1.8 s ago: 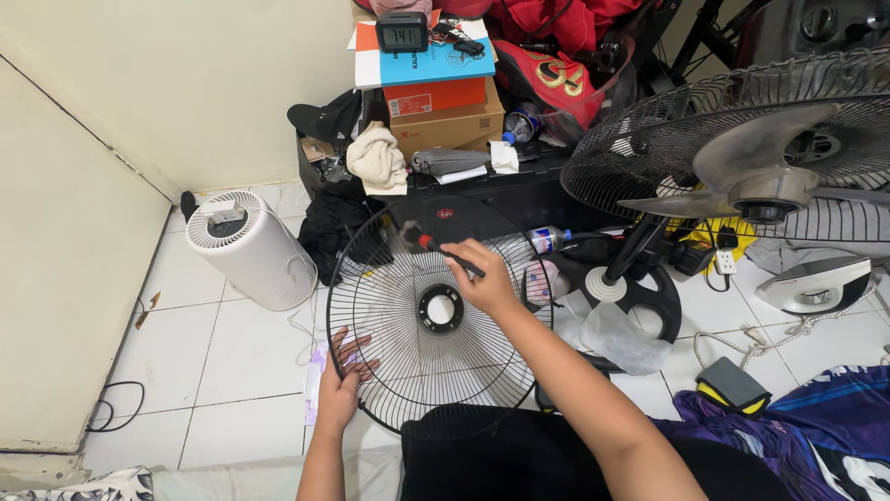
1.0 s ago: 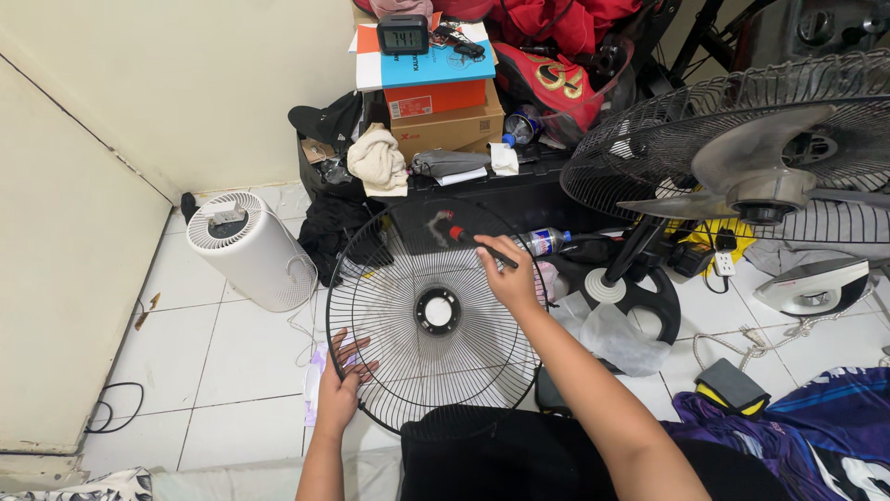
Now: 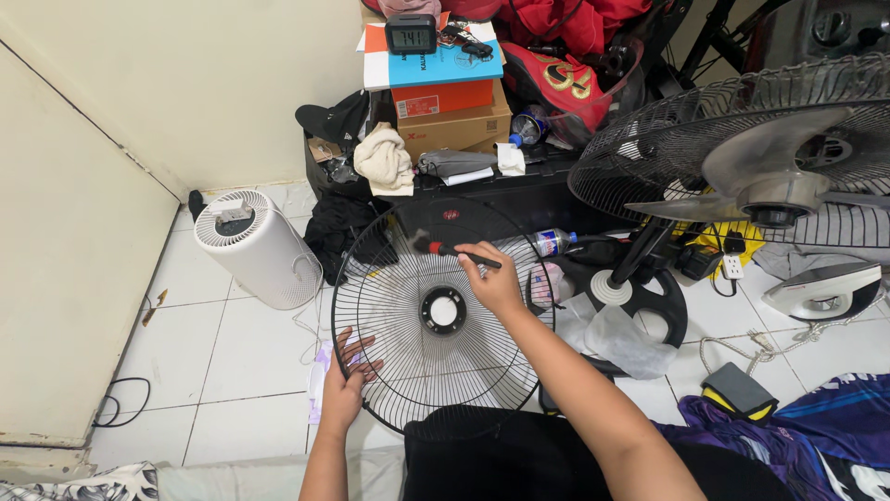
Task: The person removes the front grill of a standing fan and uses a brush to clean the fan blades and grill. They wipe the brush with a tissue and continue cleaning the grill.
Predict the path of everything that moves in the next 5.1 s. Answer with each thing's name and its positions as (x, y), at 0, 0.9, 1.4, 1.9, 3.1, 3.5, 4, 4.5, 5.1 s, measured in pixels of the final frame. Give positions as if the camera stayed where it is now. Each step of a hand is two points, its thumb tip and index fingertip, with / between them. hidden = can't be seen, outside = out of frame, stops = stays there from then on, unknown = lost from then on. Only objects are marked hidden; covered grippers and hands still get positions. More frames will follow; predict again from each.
black brush with red collar: (455, 252) (451, 279) (432, 276) (457, 270) (428, 285) (423, 273) (425, 294) (399, 302) (389, 311)
right hand: (460, 255)/(455, 247) (457, 285)/(452, 276) (435, 284)/(430, 274) (460, 278)/(456, 268) (431, 292)/(427, 284) (432, 282)/(423, 271) (429, 298)/(424, 291) (405, 310)/(398, 300) (395, 320)/(386, 310)

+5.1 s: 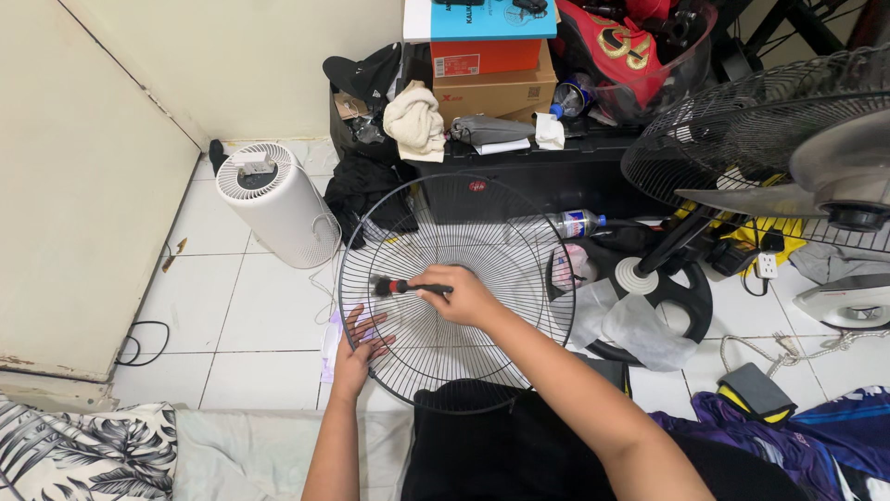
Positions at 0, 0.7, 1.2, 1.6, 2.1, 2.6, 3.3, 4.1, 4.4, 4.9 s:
black brush with red collar: (413, 287) (425, 284) (438, 297) (425, 313) (449, 299) (442, 316) (449, 321) (465, 321) (485, 326) (476, 319)
right hand: (418, 296)/(410, 285) (433, 292)/(425, 284) (445, 301)/(439, 294) (431, 316)/(424, 310) (453, 302)/(449, 296) (446, 318)/(442, 312) (454, 324)/(450, 319) (468, 327)/(464, 320) (487, 329)/(481, 323) (478, 325)/(472, 316)

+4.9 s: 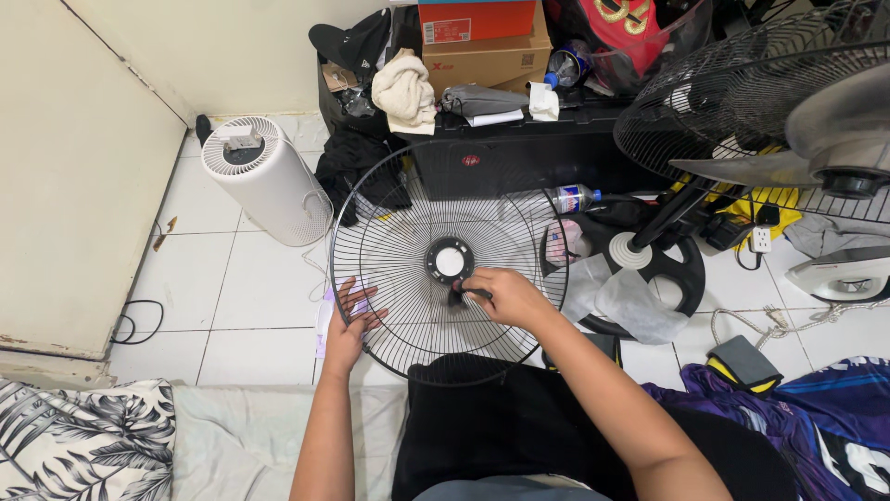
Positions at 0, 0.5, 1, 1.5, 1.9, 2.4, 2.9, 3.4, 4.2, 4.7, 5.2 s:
round black wire fan grill: (449, 262) (449, 264) (448, 263) (449, 263) (448, 263) (448, 263) (445, 264) (443, 264) (439, 271) (461, 279) (459, 280)
black brush with red collar: (469, 292) (493, 308) (488, 282) (499, 288) (520, 282) (540, 273) (545, 253) (543, 261) (548, 261) (559, 270) (540, 274)
left hand: (362, 325)/(352, 278) (361, 326)/(351, 280) (361, 327)/(351, 282) (361, 327)/(351, 282) (360, 328)/(350, 282) (360, 329)/(350, 283) (360, 328)/(350, 285) (359, 329)/(348, 286) (357, 329)/(347, 294) (397, 325)/(387, 304) (404, 331)/(394, 309)
right hand: (470, 299)/(464, 290) (493, 312)/(488, 309) (488, 290)/(484, 281) (498, 292)/(494, 285) (528, 282)/(522, 276) (545, 271)/(544, 265) (549, 256)/(549, 248) (548, 260)/(547, 255) (570, 272)/(562, 262) (579, 276)/(571, 268) (557, 278)/(549, 274)

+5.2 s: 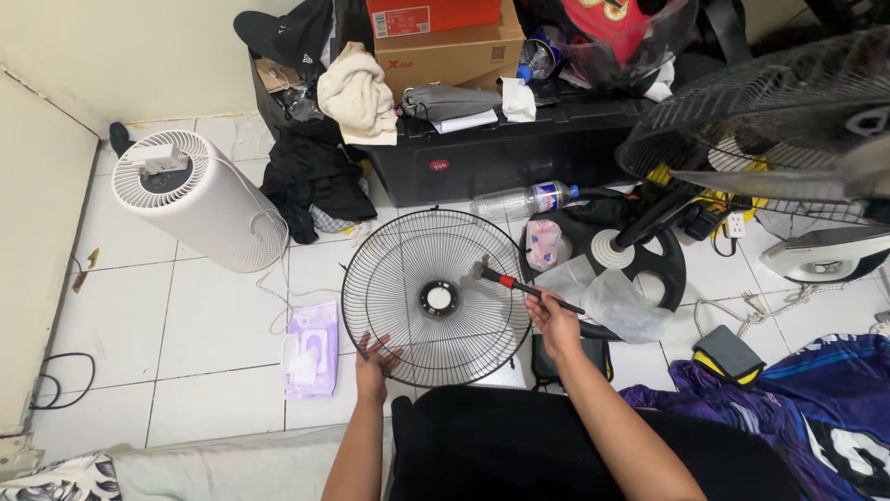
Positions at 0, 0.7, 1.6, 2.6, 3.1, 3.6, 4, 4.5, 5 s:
black brush with red collar: (526, 288) (474, 255) (477, 243) (478, 241) (470, 259) (476, 281) (474, 302) (484, 305) (486, 292)
crumpled white tissue: (357, 234) (357, 234) (357, 234) (365, 236) (385, 245) (409, 271) (409, 270) (406, 286) (412, 296)
left hand: (381, 358)/(368, 332) (378, 344)/(347, 330) (389, 237)/(380, 253) (375, 244)/(364, 244) (376, 260)/(376, 259) (420, 292)/(415, 259) (420, 288)/(410, 266) (407, 287)/(408, 285) (404, 288)/(414, 289)
right hand: (545, 293)/(535, 287) (491, 256)/(483, 252) (490, 247)/(482, 242) (496, 245)/(484, 240) (504, 262)/(487, 260) (508, 286)/(493, 279) (492, 312)/(485, 301) (500, 307)/(489, 301) (515, 289)/(499, 286)

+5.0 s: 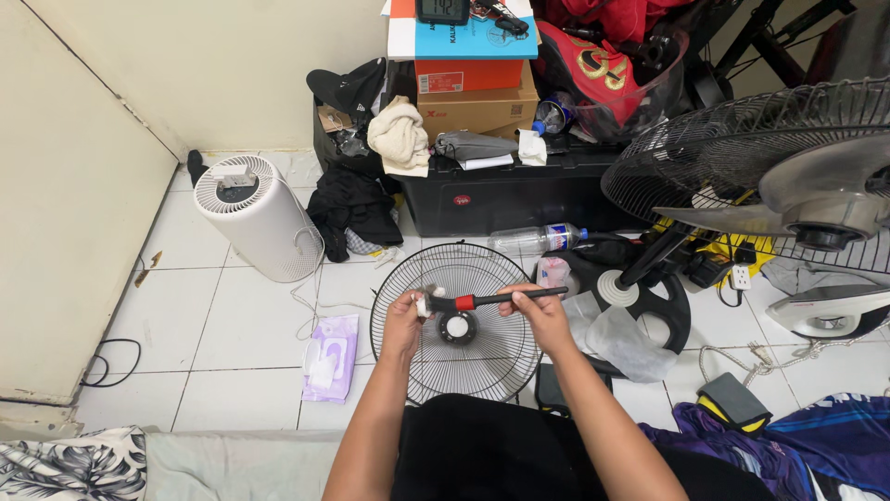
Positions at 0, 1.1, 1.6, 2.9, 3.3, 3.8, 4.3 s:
black brush with red collar: (491, 298) (485, 301) (489, 308) (496, 306) (508, 308) (520, 314) (526, 312)
crumpled white tissue: (427, 301) (419, 282) (410, 287) (418, 291) (390, 289) (377, 277) (394, 262)
left hand: (421, 293)/(429, 295) (426, 298)/(424, 284) (415, 288)/(420, 287) (423, 299)/(425, 286) (395, 293)/(388, 291) (380, 278)/(370, 279) (392, 306)/(383, 310)
right hand: (516, 296)/(503, 293) (508, 310)/(500, 300) (512, 316)/(500, 306) (526, 310)/(511, 308) (536, 311)/(524, 311) (544, 315)/(533, 314) (549, 312)/(536, 312)

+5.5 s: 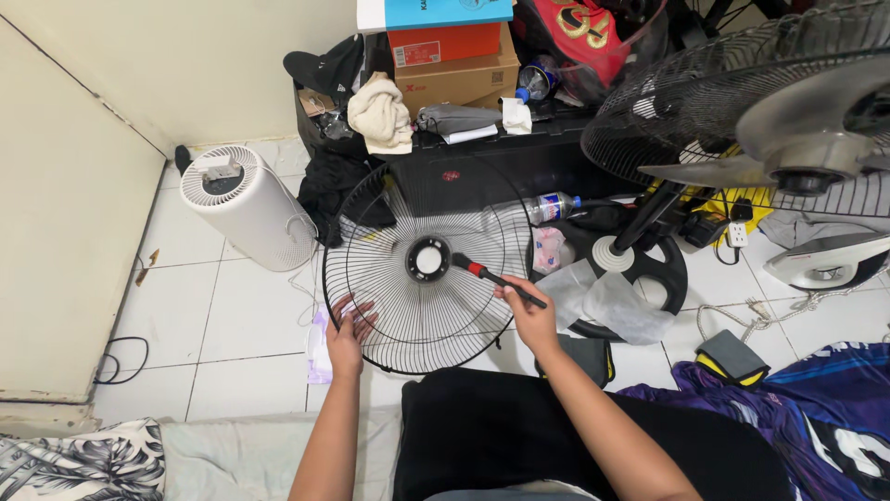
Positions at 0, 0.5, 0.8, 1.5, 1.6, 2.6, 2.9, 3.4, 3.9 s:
black brush with red collar: (496, 280) (463, 283) (471, 277) (461, 282) (460, 281) (447, 289) (446, 293) (445, 285) (440, 290)
right hand: (507, 288)/(502, 277) (466, 293)/(463, 276) (476, 289)/(473, 274) (465, 296)/(464, 281) (463, 296)/(461, 280) (449, 308)/(448, 289) (456, 311)/(445, 293) (447, 306)/(446, 288) (442, 311)/(439, 292)

